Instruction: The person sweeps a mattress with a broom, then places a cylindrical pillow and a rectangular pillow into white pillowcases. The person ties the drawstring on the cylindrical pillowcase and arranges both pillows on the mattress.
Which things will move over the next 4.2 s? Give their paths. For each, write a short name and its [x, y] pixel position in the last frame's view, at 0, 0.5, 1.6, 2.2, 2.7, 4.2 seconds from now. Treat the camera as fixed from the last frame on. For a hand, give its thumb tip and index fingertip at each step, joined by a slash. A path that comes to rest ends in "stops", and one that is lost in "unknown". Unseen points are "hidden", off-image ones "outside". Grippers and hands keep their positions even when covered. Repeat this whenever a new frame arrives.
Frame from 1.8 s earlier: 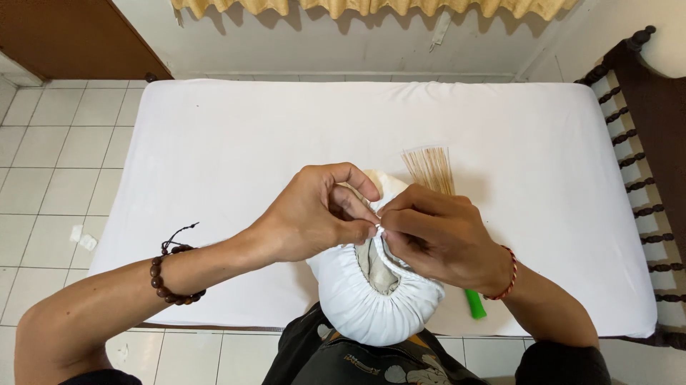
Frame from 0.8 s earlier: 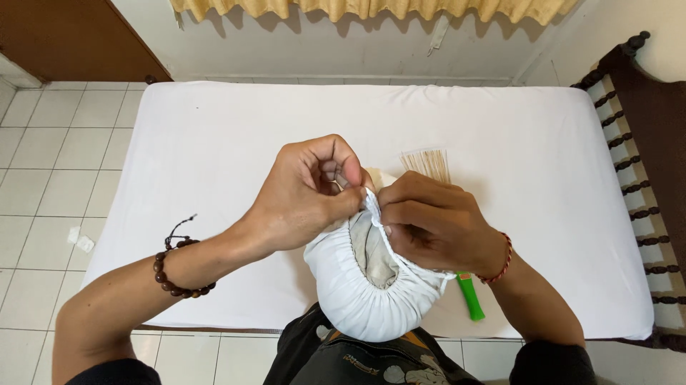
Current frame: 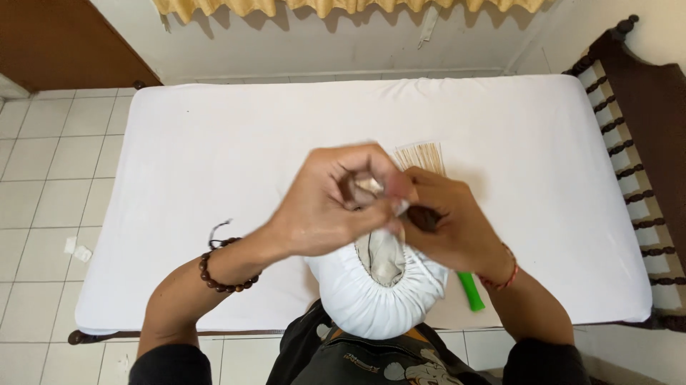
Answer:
white cylindrical bolster pillow in drawstring case: [375, 267] [322, 257] [175, 291] [224, 270] [240, 267] hidden
left hand: [393, 202]/[402, 198] [278, 246]/[262, 190] [10, 356]/outside [240, 280]/[204, 262] [247, 267]/[210, 251] [515, 324]/[512, 320]
right hand: [388, 227]/[382, 205] [409, 231]/[396, 202] [308, 279]/[313, 281] [329, 307]/[332, 300] [351, 325]/[352, 322] outside

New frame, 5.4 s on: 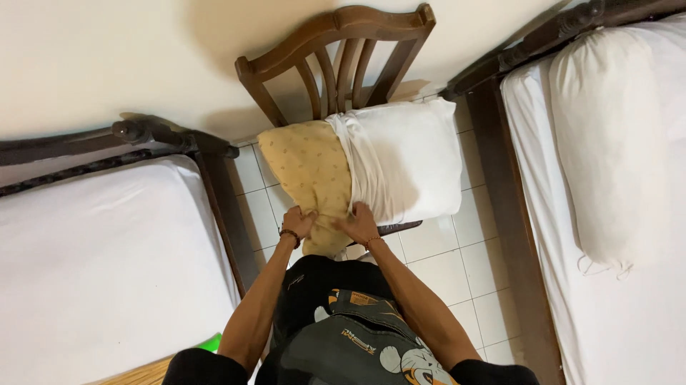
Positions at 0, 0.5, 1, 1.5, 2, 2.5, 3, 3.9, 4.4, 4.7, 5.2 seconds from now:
yellow patterned rectangular pillow: [338, 173] [324, 182] [322, 221] [342, 338] [354, 293] [335, 340] outside outside outside outside outside
white rectangular pillowcase: [399, 163] [372, 170] [314, 227] [310, 322] [314, 302] outside outside outside outside outside outside
left hand: [316, 212]/[309, 217] [328, 203]/[332, 208] [235, 187]/[244, 176] [258, 264]/[262, 249] [272, 282]/[262, 271] [257, 308]/[248, 314] outside outside outside outside outside
right hand: [332, 222]/[352, 214] [361, 195]/[357, 187] [434, 227]/[429, 215] [451, 298]/[458, 300] [431, 257]/[428, 255] [413, 281]/[410, 274] [358, 359]/[332, 327] outside outside outside outside

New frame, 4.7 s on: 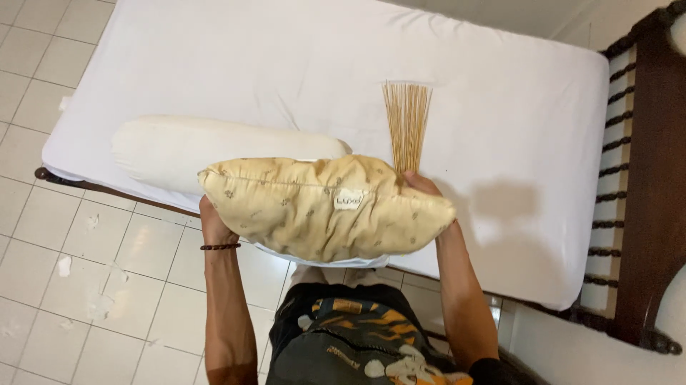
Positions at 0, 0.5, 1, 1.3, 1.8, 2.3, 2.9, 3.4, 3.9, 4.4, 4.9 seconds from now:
yellow patterned rectangular pillow: [325, 206] [320, 189] [317, 182] [315, 172] [313, 177] [321, 175] [322, 168] [327, 209] [330, 218] [333, 205] [340, 209]
white rectangular pillowcase: [332, 261] [304, 246] [309, 242] [314, 235] [311, 236] [315, 230] [325, 224] [319, 262] [323, 272] [328, 254] [334, 264]
left hand: [234, 183]/[236, 175] [228, 171]/[226, 159] [235, 179]/[228, 170] [225, 189]/[226, 184] [233, 196]/[222, 189] [208, 193]/[206, 189] [215, 176]/[225, 152] [220, 204]/[227, 190] [241, 213]/[246, 201] [230, 164]/[227, 154] [207, 170]/[211, 163]
right hand: [408, 172]/[395, 178] [420, 202]/[402, 191] [389, 201]/[394, 176] [395, 160]/[399, 143] [385, 186]/[390, 157] [434, 174]/[432, 165] [435, 167]/[416, 152] [400, 207]/[400, 207] [428, 176]/[421, 175] [423, 195]/[416, 193] [472, 157]/[469, 159]

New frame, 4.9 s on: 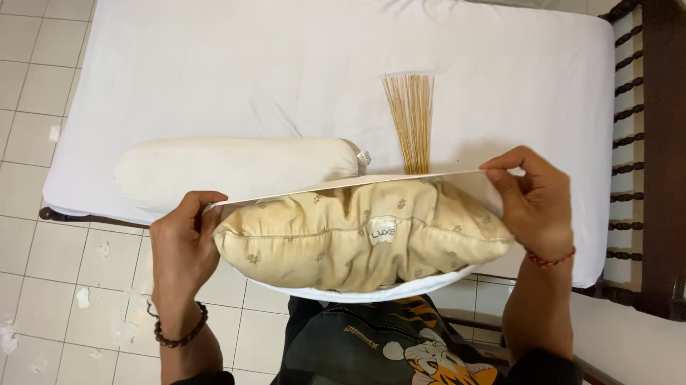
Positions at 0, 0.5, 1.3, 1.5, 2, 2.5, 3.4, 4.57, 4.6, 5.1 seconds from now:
yellow patterned rectangular pillow: [359, 235] [359, 215] [361, 206] [352, 205] [354, 215] [338, 211] [345, 205] [342, 174] [345, 174] [369, 203]
white rectangular pillowcase: [359, 294] [362, 271] [352, 249] [339, 263] [350, 272] [331, 257] [351, 236] [348, 211] [349, 212] [385, 258]
left hand: [215, 205]/[219, 197] [242, 212]/[237, 211] [214, 216]/[206, 220] [213, 225]/[227, 216] [307, 271]/[294, 240] [440, 231]/[419, 211] [272, 263]/[251, 248] [257, 208]/[236, 139] [262, 213]/[245, 144] [300, 203]/[295, 177]
right hand: [492, 170]/[488, 171] [466, 160]/[466, 147] [337, 232]/[334, 232] [332, 238]/[307, 221] [438, 197]/[449, 179] [472, 162]/[460, 162] [471, 190]/[482, 183] [477, 184]/[480, 157] [474, 192]/[477, 163] [493, 247]/[498, 237]

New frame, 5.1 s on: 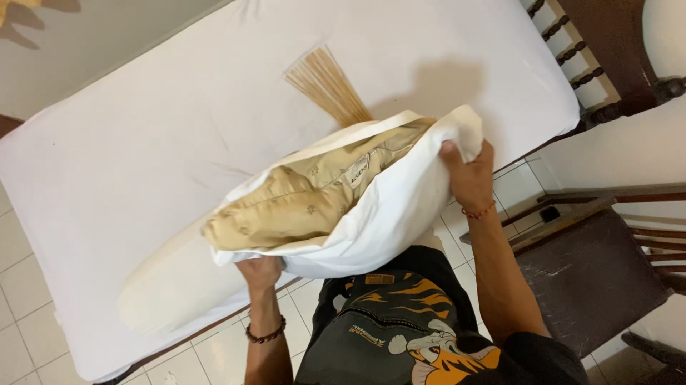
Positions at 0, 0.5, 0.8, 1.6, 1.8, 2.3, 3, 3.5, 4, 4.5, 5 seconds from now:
stick broom with green handle: [341, 103] [341, 103] [341, 103] [341, 103] [341, 103] [347, 53] [432, 185] [639, 189] [618, 144] [654, 127] [558, 145]
yellow patterned rectangular pillow: [322, 192] outside outside [427, 104] [417, 97] [425, 73] outside outside outside outside outside
white rectangular pillowcase: [370, 225] [469, 68] [500, 24] [439, 95] [420, 97] [428, 73] outside outside outside outside outside
left hand: [273, 237]/[253, 221] [343, 53]/[334, 49] [370, 44]/[369, 28] [413, 156]/[414, 166] [400, 148]/[393, 153] [402, 117]/[383, 122] outside outside outside outside outside
right hand: [440, 146]/[440, 135] outside outside [463, 175]/[461, 174] [464, 170]/[464, 163] [412, 167]/[407, 153] [435, 259]/[427, 265] [518, 258]/[496, 252] [510, 207]/[485, 210] [539, 188]/[512, 189] [504, 193]/[484, 201]

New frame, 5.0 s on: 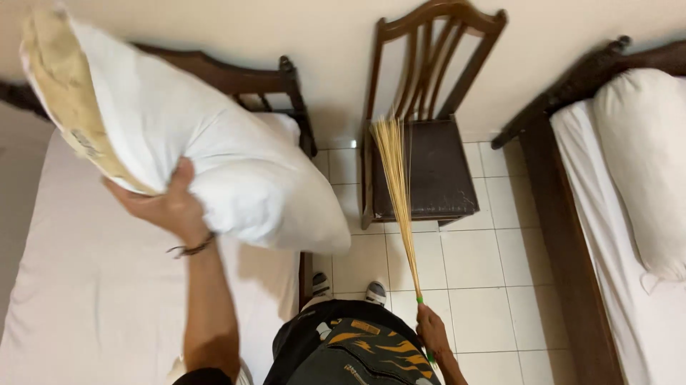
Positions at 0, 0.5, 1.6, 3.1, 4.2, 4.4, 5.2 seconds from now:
stick broom with green handle: [406, 235] [337, 187] [370, 165] [343, 142] [357, 185] [321, 172] [459, 175]
yellow patterned rectangular pillow: [182, 144] [225, 182] [245, 101] [164, 86] [139, 146] [142, 161] [177, 199]
white rectangular pillowcase: [198, 150] [236, 195] [254, 102] [164, 86] [139, 146] [142, 161] [183, 193]
left hand: [186, 155]/[116, 148] [258, 164]/[216, 182] [184, 71]/[185, 63] [1, 126]/[38, 78] [9, 205]/[27, 162] [27, 218]/[41, 179] [125, 201]/[105, 210]
right hand: [420, 300]/[417, 318] [382, 272]/[387, 290] [376, 235]/[378, 243] [363, 228]/[358, 235] [383, 242]/[380, 249] [371, 251]/[372, 247] [446, 247]/[454, 253]

